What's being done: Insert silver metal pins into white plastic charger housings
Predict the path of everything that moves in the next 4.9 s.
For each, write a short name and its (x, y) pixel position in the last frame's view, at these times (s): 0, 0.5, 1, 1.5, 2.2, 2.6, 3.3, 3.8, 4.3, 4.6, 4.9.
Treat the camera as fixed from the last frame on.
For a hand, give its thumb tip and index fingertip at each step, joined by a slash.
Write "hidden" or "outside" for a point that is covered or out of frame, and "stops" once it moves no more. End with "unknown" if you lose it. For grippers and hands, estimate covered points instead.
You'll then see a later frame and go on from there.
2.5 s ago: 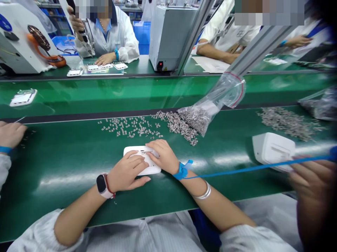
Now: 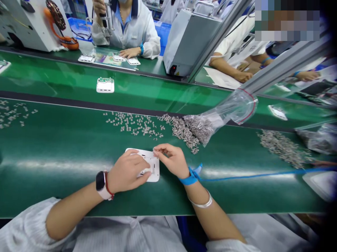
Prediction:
white plastic charger housing: (143, 165) (143, 167) (141, 163) (142, 164) (143, 164) (142, 163) (91, 156) (32, 141) stops
left hand: (149, 170)/(149, 168) (146, 160)/(147, 159) (153, 181)/(149, 180) (151, 178)/(146, 172) (150, 176)/(144, 168) (150, 182)/(145, 175) (93, 163)/(93, 156) (136, 158)/(139, 146) (158, 178)/(163, 160) (157, 175)/(162, 152) (157, 176)/(164, 157)
right hand: (156, 151)/(154, 150) (151, 159)/(148, 160) (149, 157)/(147, 159) (148, 159)/(147, 159) (148, 161)/(146, 160) (149, 158)/(145, 152) (169, 141)/(169, 137) (168, 142)/(166, 140) (161, 146)/(159, 146) (161, 145)/(159, 142) (167, 142)/(164, 142)

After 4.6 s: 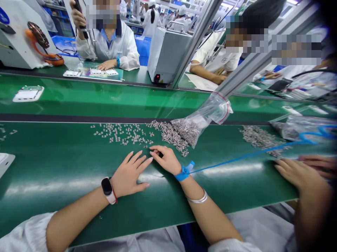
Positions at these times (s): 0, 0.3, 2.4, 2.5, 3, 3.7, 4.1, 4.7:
white plastic charger housing: hidden hidden (233, 164) (222, 169) (144, 178) (138, 176) (137, 177) (140, 172)
left hand: (150, 185)/(152, 160) (150, 186)/(155, 165) (148, 181)/(151, 165) (149, 183)/(152, 166) (152, 198)/(154, 186) (147, 186)/(146, 179) (142, 167)/(141, 166) (149, 184)/(149, 179)
right hand: (151, 153)/(149, 150) (156, 149)/(154, 149) (230, 152)/(229, 153) (223, 170)/(222, 168) (163, 155)/(159, 155) (149, 155)/(148, 155) (145, 163)/(142, 165) (147, 163)/(146, 167)

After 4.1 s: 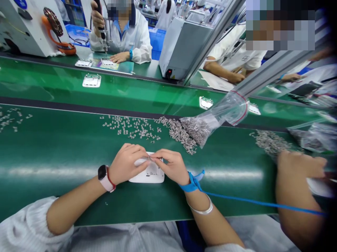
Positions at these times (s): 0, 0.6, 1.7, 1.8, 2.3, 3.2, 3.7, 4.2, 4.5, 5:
white plastic charger housing: (147, 169) (148, 165) (148, 164) (149, 164) (150, 164) (140, 165) (31, 156) (21, 159) hidden hidden
white plastic charger housing: hidden hidden hidden hidden hidden (232, 164) (226, 163) (183, 182) (149, 174) (142, 166)
left hand: (149, 161)/(148, 159) (156, 178)/(155, 173) (157, 181)/(155, 178) (158, 182)/(154, 175) (158, 183)/(152, 168) (145, 179)/(146, 174) (80, 156)/(79, 147) (168, 204)/(172, 197) (157, 190)/(160, 178) (153, 182)/(153, 173)
right hand: (153, 157)/(149, 159) (154, 158)/(153, 161) (153, 160)/(152, 161) (154, 160)/(153, 161) (154, 161)/(151, 161) (164, 155)/(163, 146) (226, 170)/(229, 166) (192, 192)/(190, 190) (163, 148)/(162, 147) (158, 145)/(158, 146)

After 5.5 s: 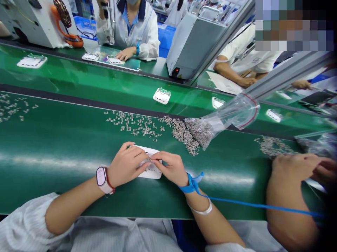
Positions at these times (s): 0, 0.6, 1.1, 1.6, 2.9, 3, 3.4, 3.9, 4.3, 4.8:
white plastic charger housing: (145, 162) (144, 162) (144, 161) (145, 162) (38, 143) stops
small silver metal pin: hidden hidden hidden hidden hidden hidden hidden (150, 144) (146, 148) (144, 150)
left hand: (149, 162)/(149, 160) (152, 177)/(152, 174) (154, 178)/(150, 168) (154, 179)/(147, 164) (133, 165)/(134, 161) (148, 169)/(150, 162) (154, 163)/(156, 156) (148, 149)/(151, 142) (144, 149)/(144, 152) (142, 150)/(139, 154)
right hand: (153, 160)/(150, 161) (153, 155)/(151, 157) (152, 157)/(148, 157) (151, 157)/(147, 157) (156, 142)/(156, 144) (157, 141)/(156, 141) (162, 131)/(161, 130) (154, 146)/(151, 141) (149, 151)/(148, 148) (150, 154)/(143, 157)

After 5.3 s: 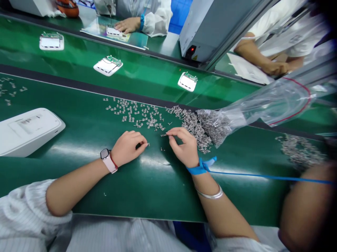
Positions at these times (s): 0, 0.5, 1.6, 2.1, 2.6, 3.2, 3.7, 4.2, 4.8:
small silver metal pin: (148, 144) (148, 140) (152, 133) (152, 136) (152, 137) (152, 136) (153, 136) (157, 141) (159, 142)
left hand: (147, 144)/(145, 147) (146, 139)/(144, 141) (150, 134)/(151, 134) (151, 137)/(151, 137) (151, 137)/(151, 138) (151, 138)/(151, 138) (152, 137)/(154, 134) (156, 143)/(157, 143) (158, 146)/(158, 144)
right hand: (171, 136)/(166, 137) (168, 139)/(167, 143) (170, 119)/(170, 119) (176, 121)/(175, 122) (178, 114)/(175, 113) (173, 119)/(172, 118) (173, 116)/(171, 116) (160, 144)/(156, 143) (162, 143)/(159, 144)

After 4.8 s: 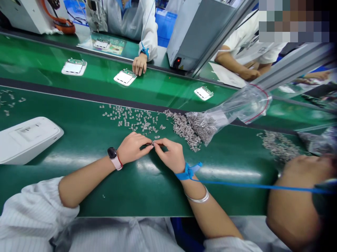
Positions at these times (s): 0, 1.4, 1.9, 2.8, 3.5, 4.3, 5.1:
left hand: (152, 147)/(152, 146) (152, 144)/(150, 153) (154, 143)/(147, 155) (155, 150)/(148, 158) (153, 147)/(149, 154) (152, 149)/(150, 152) (152, 145)/(148, 150)
right hand: (156, 144)/(153, 145) (155, 145)/(154, 147) (156, 147)/(153, 147) (155, 149)/(155, 149) (155, 151)/(149, 152) (153, 147)/(152, 145) (155, 153)/(152, 149)

